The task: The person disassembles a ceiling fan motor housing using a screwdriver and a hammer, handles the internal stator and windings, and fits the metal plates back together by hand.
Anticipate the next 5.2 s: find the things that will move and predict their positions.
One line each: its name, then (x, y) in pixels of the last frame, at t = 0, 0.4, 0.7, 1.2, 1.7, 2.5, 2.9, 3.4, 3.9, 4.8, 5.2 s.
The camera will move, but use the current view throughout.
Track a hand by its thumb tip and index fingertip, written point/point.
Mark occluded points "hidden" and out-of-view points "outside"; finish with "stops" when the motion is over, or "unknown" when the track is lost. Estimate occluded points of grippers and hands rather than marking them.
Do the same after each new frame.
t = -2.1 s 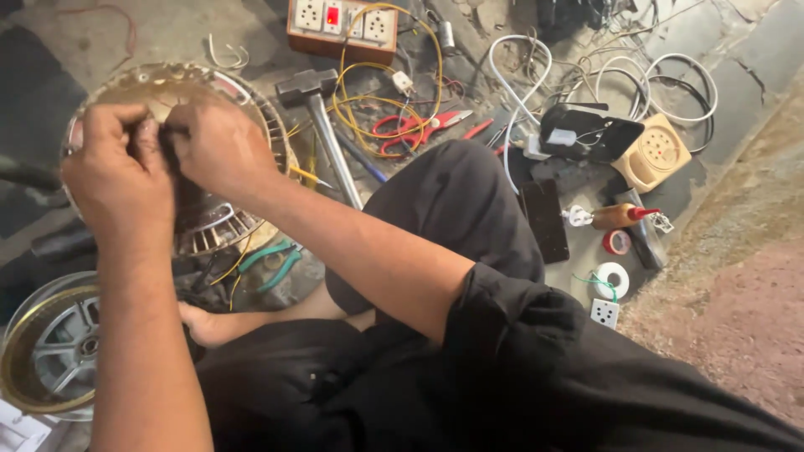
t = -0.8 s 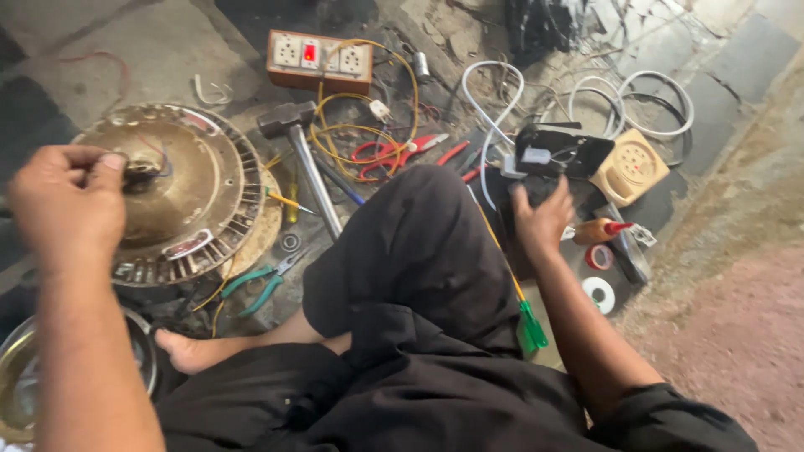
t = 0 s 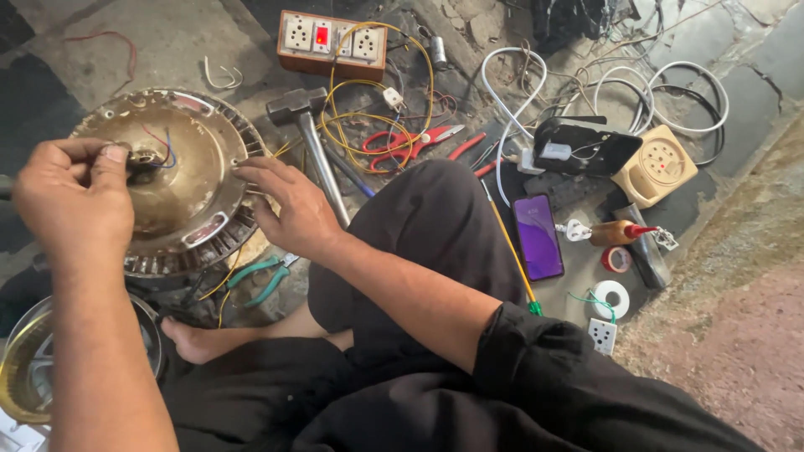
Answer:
brown ceiling fan motor housing: (166, 182) (166, 186) (165, 187) (167, 189) (169, 188) (166, 188) (171, 184) (168, 185) (172, 187) (164, 199) (137, 216)
left hand: (120, 146)/(104, 147) (117, 154)/(100, 153) (119, 157)/(105, 156) (121, 160)/(108, 161) (120, 160)/(109, 161) (118, 158)/(108, 161) (124, 154)/(111, 157) (120, 149)/(106, 153) (129, 150)/(115, 153) (101, 144)/(91, 132) (104, 177)/(92, 159)
right hand: (258, 203)/(238, 172) (261, 210)/(239, 179) (263, 211)/(239, 178) (263, 214)/(238, 181) (264, 217)/(239, 182) (264, 217)/(238, 180) (173, 171)/(148, 126) (150, 167)/(142, 148) (153, 165)/(167, 154) (157, 167)/(166, 151) (147, 185)/(152, 169)

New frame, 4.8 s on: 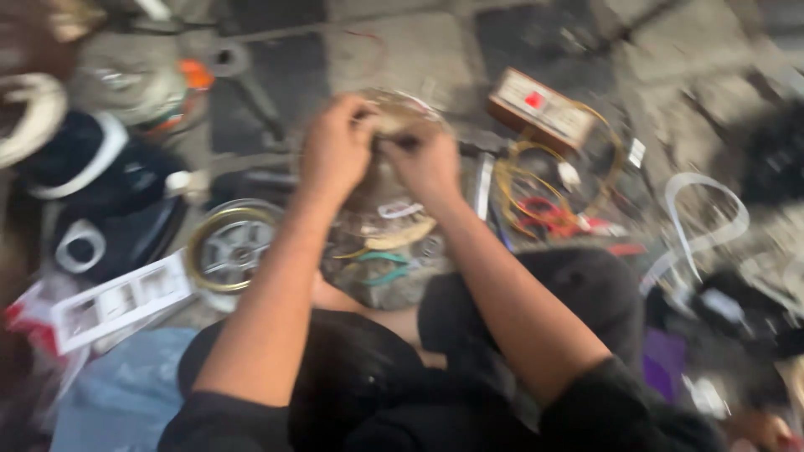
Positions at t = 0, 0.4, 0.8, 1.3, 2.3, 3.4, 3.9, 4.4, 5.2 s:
brown ceiling fan motor housing: (379, 173) (361, 177) (361, 164) (359, 152) (362, 153) (356, 179) (357, 179) (355, 176) (364, 172)
small yellow screwdriver: (446, 210) (446, 210) (446, 210) (446, 210) (446, 210) (393, 162) (390, 161) (386, 156) (422, 140)
left hand: (372, 119)/(371, 109) (363, 142)/(362, 127) (364, 123)/(358, 117) (367, 117)/(359, 112) (349, 109)/(356, 106) (350, 127)/(342, 120) (348, 126)/(340, 119) (346, 120)/(340, 114) (342, 109)/(349, 107)
right hand: (385, 148)/(395, 140) (377, 159)/(385, 149) (378, 157)/(378, 148) (376, 154)/(376, 144) (443, 206)/(448, 199) (379, 169)/(372, 155) (374, 166)/(371, 155) (368, 159)/(370, 150) (394, 149)/(403, 143)

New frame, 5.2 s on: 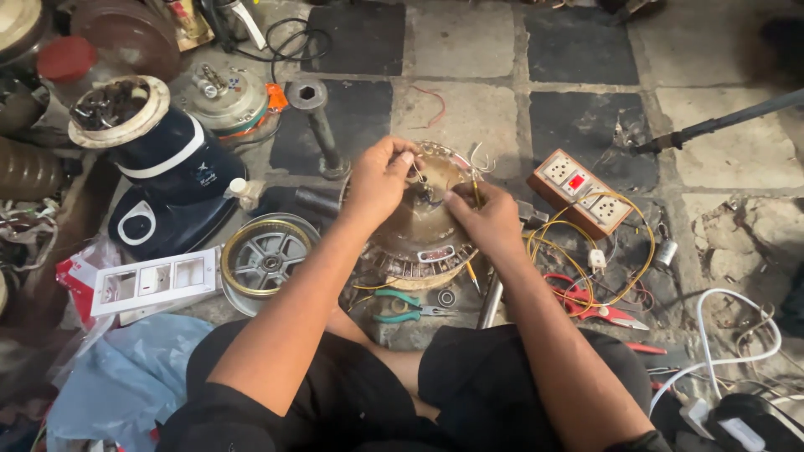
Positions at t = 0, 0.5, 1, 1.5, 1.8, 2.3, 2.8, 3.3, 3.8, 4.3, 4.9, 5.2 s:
small yellow screwdriver: (476, 195) (478, 201) (480, 186) (479, 184) (482, 184) (475, 187) (475, 186) (476, 183) (475, 182) (476, 183) (486, 188) (489, 184)
left hand: (411, 154)/(418, 153) (416, 193)/(415, 175) (428, 226)/(437, 207) (439, 186)/(447, 156) (448, 170)/(449, 163) (453, 169)/(444, 165) (449, 186)/(445, 152) (434, 189)/(450, 153) (442, 189)/(447, 186) (441, 178)/(449, 168) (454, 183)/(452, 174) (451, 188)/(450, 182)
right hand: (450, 199)/(459, 194) (452, 202)/(461, 202) (458, 185)/(462, 182) (453, 176)/(456, 168) (455, 178)/(455, 174) (450, 185)/(454, 170) (453, 189)/(453, 180) (451, 185)/(451, 182) (454, 189)/(452, 185) (458, 195)/(461, 185) stops

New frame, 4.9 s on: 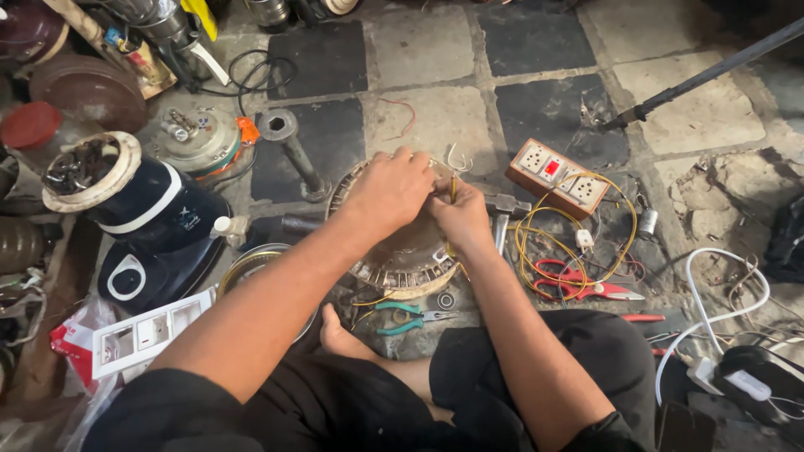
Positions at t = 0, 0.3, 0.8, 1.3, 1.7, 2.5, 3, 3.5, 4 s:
small yellow screwdriver: (452, 191) (454, 187) (443, 183) (426, 192) (440, 186) (440, 192) (441, 186) (435, 187) (441, 181)
left hand: (419, 190)/(416, 182) (416, 196)/(414, 190) (392, 207)/(379, 189) (401, 219)/(396, 203) stops
right hand: (425, 197)/(427, 190) (423, 198)/(426, 194) (416, 192)/(426, 190) (411, 200)/(417, 201) (411, 202)/(419, 195) (418, 201)/(418, 196) (418, 198)/(417, 195) (412, 202)/(412, 198) (411, 200)/(417, 185)

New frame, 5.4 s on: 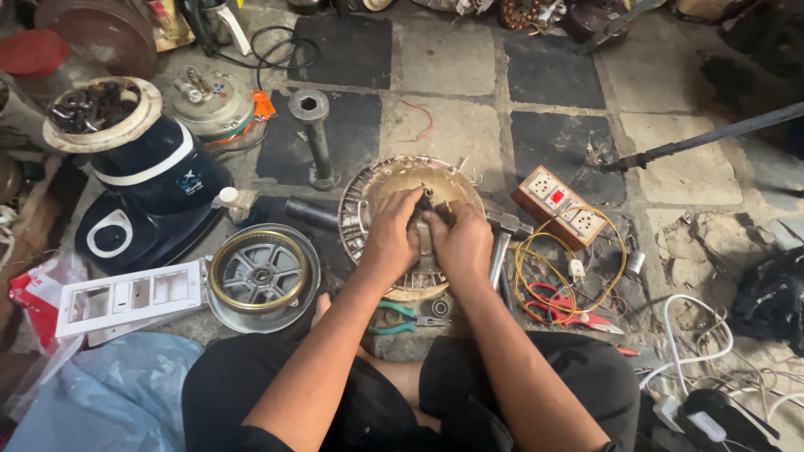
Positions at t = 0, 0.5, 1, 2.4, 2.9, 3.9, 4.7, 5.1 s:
small yellow screwdriver: (450, 215) (448, 211) (440, 211) (458, 201) (452, 210) (449, 206) (438, 216) (435, 213)
left hand: (411, 229)/(420, 187) (414, 234)/(420, 185) (424, 202)/(430, 173) (423, 184)/(421, 174) (422, 188)/(416, 178) (426, 197)/(424, 186) (412, 188)/(405, 182) (411, 188)/(404, 181)
right hand: (429, 215)/(442, 210) (439, 205)/(448, 204) (439, 216)/(441, 204) (441, 209)/(444, 196) (434, 216)/(434, 222) (434, 219)/(429, 211) (428, 219)/(420, 207) (428, 220)/(422, 208)

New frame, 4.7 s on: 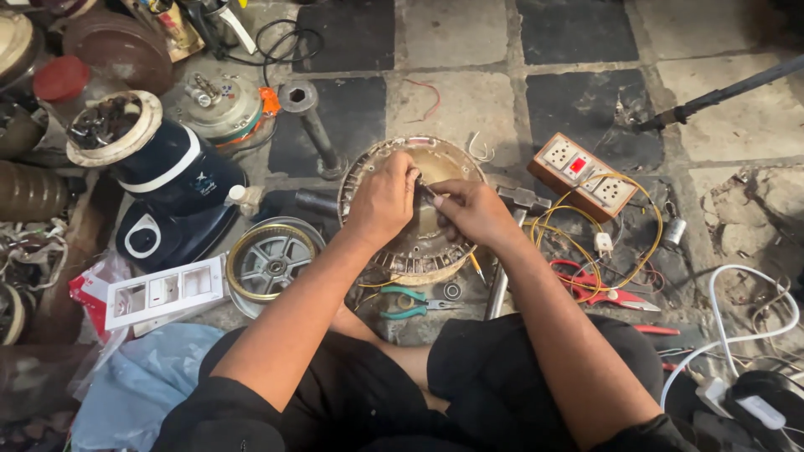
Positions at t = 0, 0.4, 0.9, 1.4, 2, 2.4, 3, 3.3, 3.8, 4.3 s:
small yellow screwdriver: (447, 198) (444, 196) (444, 196) (443, 198) (442, 199) (474, 189) (475, 187) (473, 189) (479, 194) (466, 187)
left hand: (415, 172)/(407, 167) (414, 172)/(406, 165) (415, 173)/(408, 164) (414, 171)/(408, 163) (418, 170)/(412, 161) (417, 158)/(419, 152) (444, 186)/(454, 170) (447, 183)/(443, 174) (429, 190)/(429, 149) (412, 200)/(425, 169)
right hand: (437, 202)/(429, 191) (437, 204)/(432, 192) (438, 205)/(432, 193) (439, 207)/(435, 195) (432, 203)/(435, 194) (455, 203)/(461, 192) (448, 186)/(444, 179) (446, 187)/(446, 181) (449, 189)/(453, 187) (446, 197)/(446, 196)

